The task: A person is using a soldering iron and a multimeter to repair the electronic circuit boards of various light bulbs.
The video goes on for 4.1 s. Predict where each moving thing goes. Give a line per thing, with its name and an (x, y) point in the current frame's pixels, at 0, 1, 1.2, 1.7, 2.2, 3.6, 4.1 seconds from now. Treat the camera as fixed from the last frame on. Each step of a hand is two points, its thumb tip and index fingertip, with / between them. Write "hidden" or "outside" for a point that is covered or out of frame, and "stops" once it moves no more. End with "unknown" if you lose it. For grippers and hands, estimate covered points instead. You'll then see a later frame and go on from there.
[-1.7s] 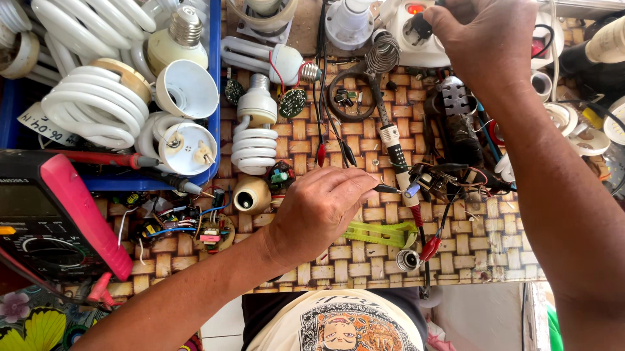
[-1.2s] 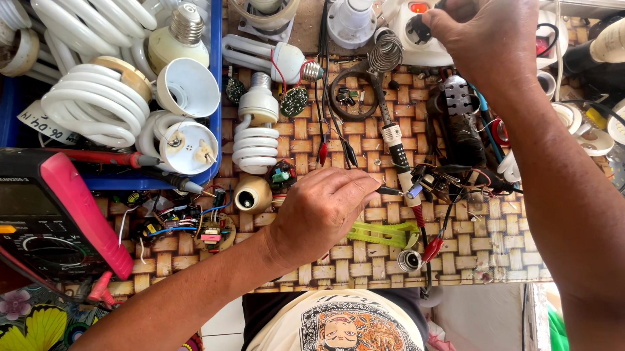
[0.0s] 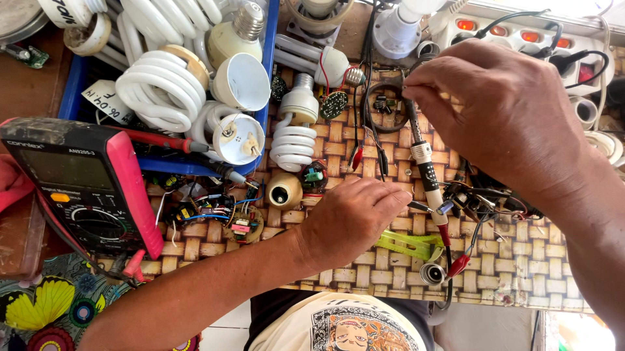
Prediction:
thin black test wire: (367, 117) (333, 141) (363, 138) (375, 135) (374, 133) (426, 128) (425, 128)
left hand: (399, 208)/(407, 195) (391, 206)/(400, 205) (394, 206)/(401, 206) (398, 206)/(403, 204) (394, 205)/(403, 203) (391, 194)/(401, 191) (394, 194)/(401, 192)
right hand: (406, 82)/(414, 80) (360, 140)/(356, 135) (382, 140)/(376, 137) (391, 132)/(386, 124) (386, 132)/(379, 123) (430, 139)/(420, 119) (429, 142)/(423, 129)

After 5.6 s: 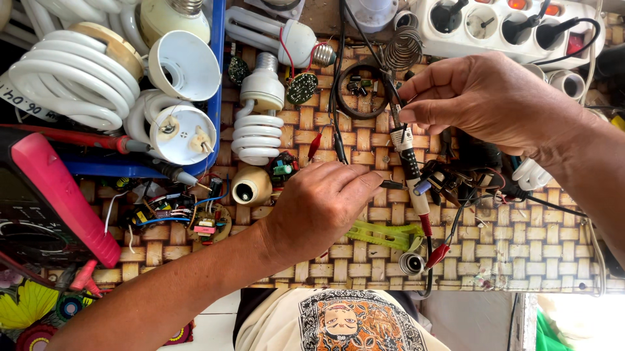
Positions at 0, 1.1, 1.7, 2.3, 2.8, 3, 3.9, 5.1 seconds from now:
thin black test wire: (398, 101) (398, 108) (400, 105) (395, 103) (378, 95) (359, 98) (332, 106) (332, 106)
black alligator clip lead: (391, 184) (393, 186) (393, 184) (392, 185) (393, 191) (394, 192) (392, 192) (404, 190)
left hand: (369, 184)/(378, 179) (369, 185)/(379, 179) (375, 185)/(378, 179) (372, 184)/(380, 178) (367, 187)/(378, 185) (369, 189)/(379, 185) (373, 196)/(381, 183) (391, 194)/(397, 179)
right hand: (402, 116)/(396, 105) (401, 121)/(394, 106) (403, 118)/(398, 104) (401, 121)/(395, 107) (379, 111)/(374, 100) (356, 97)/(350, 87) (364, 105)/(350, 91) (546, 121)/(548, 112)

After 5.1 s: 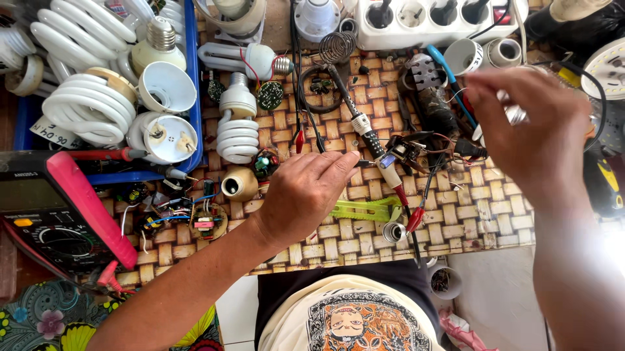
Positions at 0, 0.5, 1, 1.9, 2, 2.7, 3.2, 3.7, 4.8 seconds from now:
black power plug: (380, 15) (377, 16) (378, 17) (397, 52) stops
red alligator clip lead: (415, 219) (415, 219) (415, 219) (415, 219) (415, 219) (428, 234) (443, 208) (416, 189) (412, 143)
black alligator clip lead: (364, 163) (359, 150) (364, 142) (363, 153) (365, 154) (385, 179) (376, 178) (367, 176) (332, 184)
left hand: (355, 169)/(356, 154) (358, 160)/(355, 146) (356, 152)/(357, 136) (356, 161)/(356, 147) (355, 161)/(357, 149) (372, 181)/(373, 169) (370, 178)/(370, 166) (365, 175)/(367, 166) (352, 162)/(336, 158)
right hand: (470, 82)/(469, 74) (382, 14)/(388, 21) (373, 6)/(391, 22) (442, 102)/(442, 94) (451, 121)/(451, 113) (437, 221)/(430, 210) (440, 207)/(432, 194) (410, 192)/(413, 172) (405, 141)/(415, 133)

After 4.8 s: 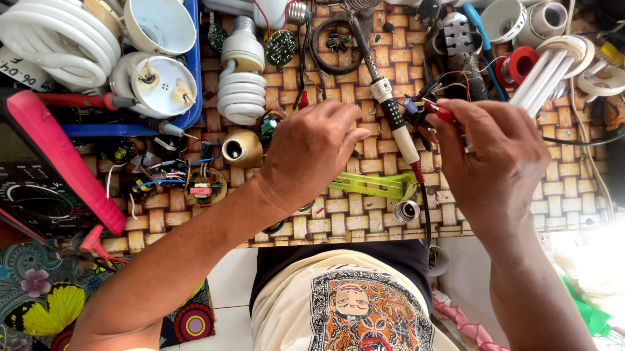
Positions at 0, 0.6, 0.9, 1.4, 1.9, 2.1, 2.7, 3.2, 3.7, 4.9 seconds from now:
red alligator clip lead: (441, 112) (421, 86) (417, 86) (418, 87) (435, 89) (466, 100) (541, 143) (543, 132) (533, 130) (482, 157)
round circuit board with blue capacitor: (421, 110) (418, 106) (417, 107) (417, 108) (423, 107) (440, 107) (481, 132) (483, 133) (478, 133) (474, 128)
left hand: (369, 130)/(352, 125) (368, 135)/(364, 119) (368, 136)/(360, 125) (368, 138)/(361, 127) (369, 140)/(364, 127) (383, 145)/(377, 121) (465, 152)/(500, 100) (462, 155)/(495, 108) (465, 145)/(478, 110) (466, 143)/(475, 138)
right hand: (434, 109)/(446, 101) (427, 76)/(429, 79) (424, 74)/(427, 78) (426, 75)/(427, 77) (427, 88)/(437, 81) (456, 105)/(470, 96) (515, 151)/(508, 141) (523, 141)/(512, 138) (513, 141)/(497, 136) (472, 161)/(476, 152)

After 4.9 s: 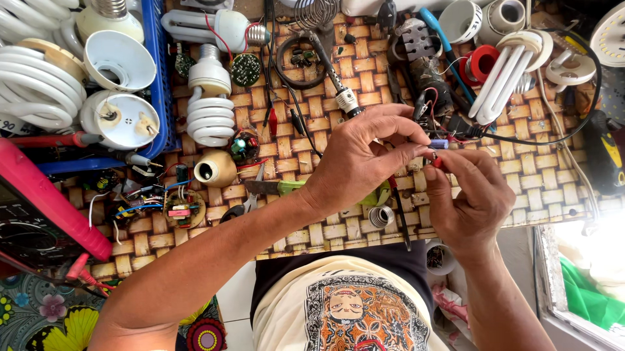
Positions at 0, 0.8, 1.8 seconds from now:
red alligator clip lead: (436, 162) (422, 160) (419, 162)
left hand: (421, 149)/(428, 143) (408, 152)/(410, 147) (406, 155)/(411, 150)
right hand: (432, 165)/(437, 155) (419, 164)/(425, 157) (420, 167)/(424, 157)

